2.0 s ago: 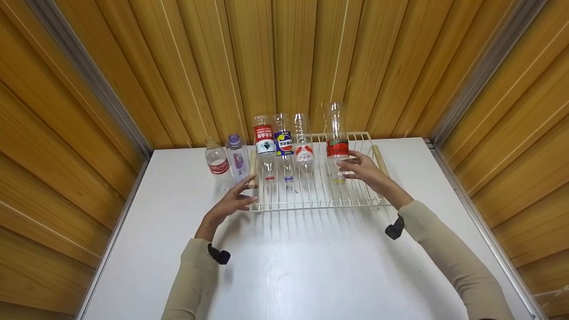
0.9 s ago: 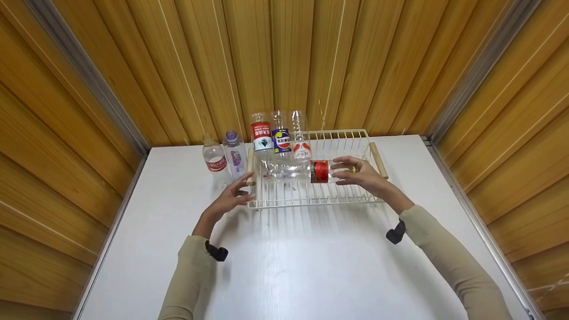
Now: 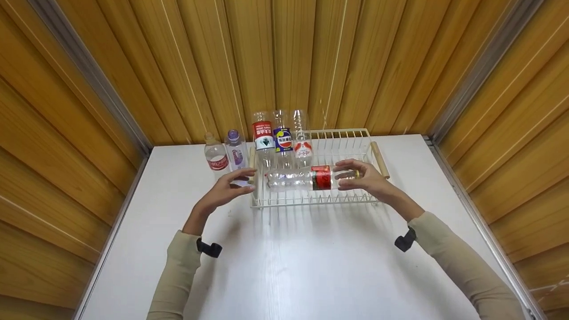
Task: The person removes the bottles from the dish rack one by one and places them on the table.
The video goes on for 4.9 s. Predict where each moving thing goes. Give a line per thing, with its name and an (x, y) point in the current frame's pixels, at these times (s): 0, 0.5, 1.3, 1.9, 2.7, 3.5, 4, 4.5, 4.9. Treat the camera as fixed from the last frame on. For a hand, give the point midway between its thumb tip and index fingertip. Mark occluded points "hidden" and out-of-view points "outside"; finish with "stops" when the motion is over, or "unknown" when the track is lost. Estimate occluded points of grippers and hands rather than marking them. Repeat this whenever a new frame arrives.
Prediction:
clear bottle with red label and gold neck ring: (311, 179) (305, 186) (302, 192) (289, 190) (249, 186) (230, 188) (211, 186) (204, 186) (200, 190)
left hand: (260, 181) (280, 188) (282, 201) (268, 200) (235, 203) (223, 210) (222, 210) (216, 207) (212, 208)
right hand: (342, 177) (336, 185) (333, 187) (348, 179) (388, 165) (389, 170) stops

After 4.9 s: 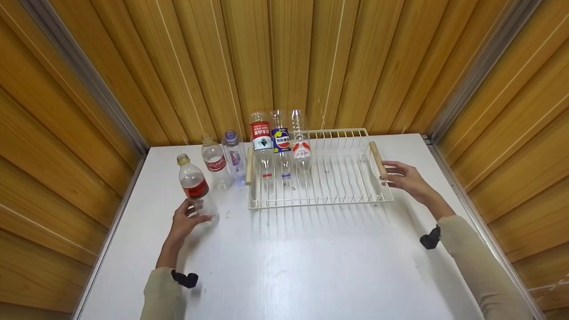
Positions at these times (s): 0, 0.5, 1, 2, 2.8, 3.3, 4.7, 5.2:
clear bottle with red label and gold neck ring: (197, 191) (197, 189) (196, 179) (195, 171) stops
left hand: (210, 210) (207, 202) (205, 192) (203, 184) (196, 184) (194, 196) (257, 186) (256, 185)

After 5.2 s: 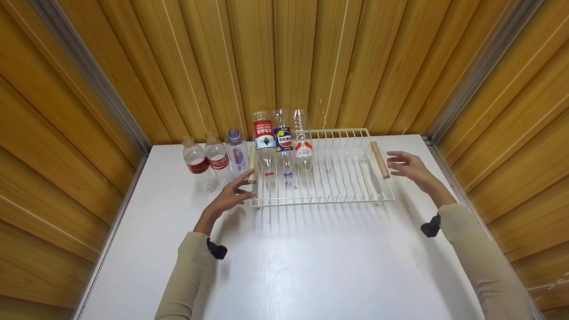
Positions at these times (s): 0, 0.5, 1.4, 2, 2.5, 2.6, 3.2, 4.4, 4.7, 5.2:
clear bottle with white and red label: (303, 152) (303, 152) (303, 149) (308, 147) (316, 139) (319, 140) (323, 148) (313, 170) (312, 177) (308, 185)
left hand: (259, 184) (260, 184) (259, 184) (259, 184) (259, 184) (259, 184) (259, 184) (258, 183) (251, 180) (278, 188)
right hand: (391, 161) (357, 145) (311, 153) (315, 153) (325, 147) (329, 149) (338, 160) (336, 174) (337, 177) (332, 183)

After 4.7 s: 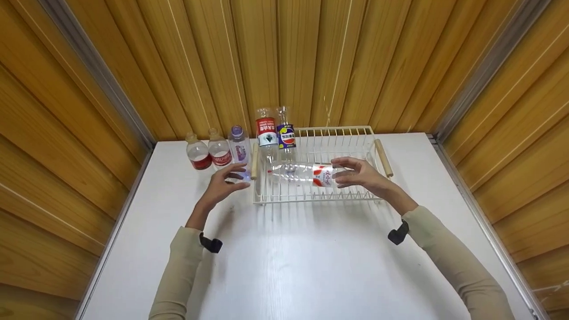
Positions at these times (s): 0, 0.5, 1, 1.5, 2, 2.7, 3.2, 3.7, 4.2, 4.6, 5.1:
clear bottle with white and red label: (314, 174) (310, 183) (308, 189) (301, 186) (270, 179) (235, 172) (219, 173) (203, 176) (194, 186) (191, 194) (193, 196)
left hand: (253, 177) (280, 185) (288, 194) (279, 191) (252, 188) (232, 193) (226, 195) (215, 196) (207, 202) (200, 208) (201, 207)
right hand: (339, 175) (334, 181) (333, 186) (346, 178) (384, 166) (394, 170) (394, 175) (394, 175) stops

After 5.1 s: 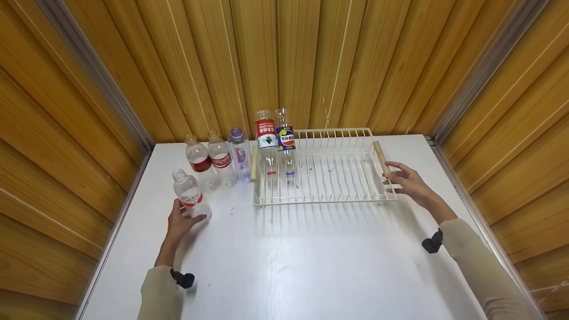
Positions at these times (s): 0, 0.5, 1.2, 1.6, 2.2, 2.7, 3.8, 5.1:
clear bottle with white and red label: (192, 198) (185, 193) (182, 181) (180, 174) stops
left hand: (200, 209) (194, 206) (189, 195) (188, 188) (190, 186) (182, 190) (226, 200) (265, 183)
right hand: (392, 172) (390, 173) (390, 173) (390, 174) (390, 175) (390, 175) (390, 175) (387, 151)

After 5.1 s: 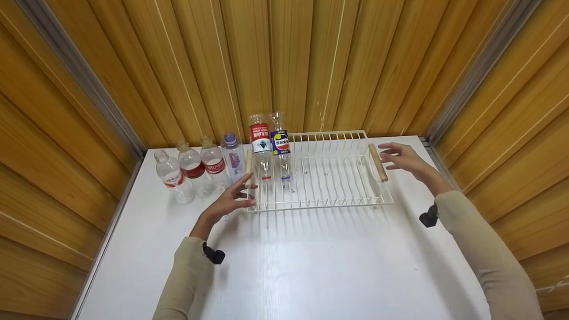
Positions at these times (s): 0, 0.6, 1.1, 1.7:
right hand: (382, 155) (325, 151) (297, 156) (286, 161)

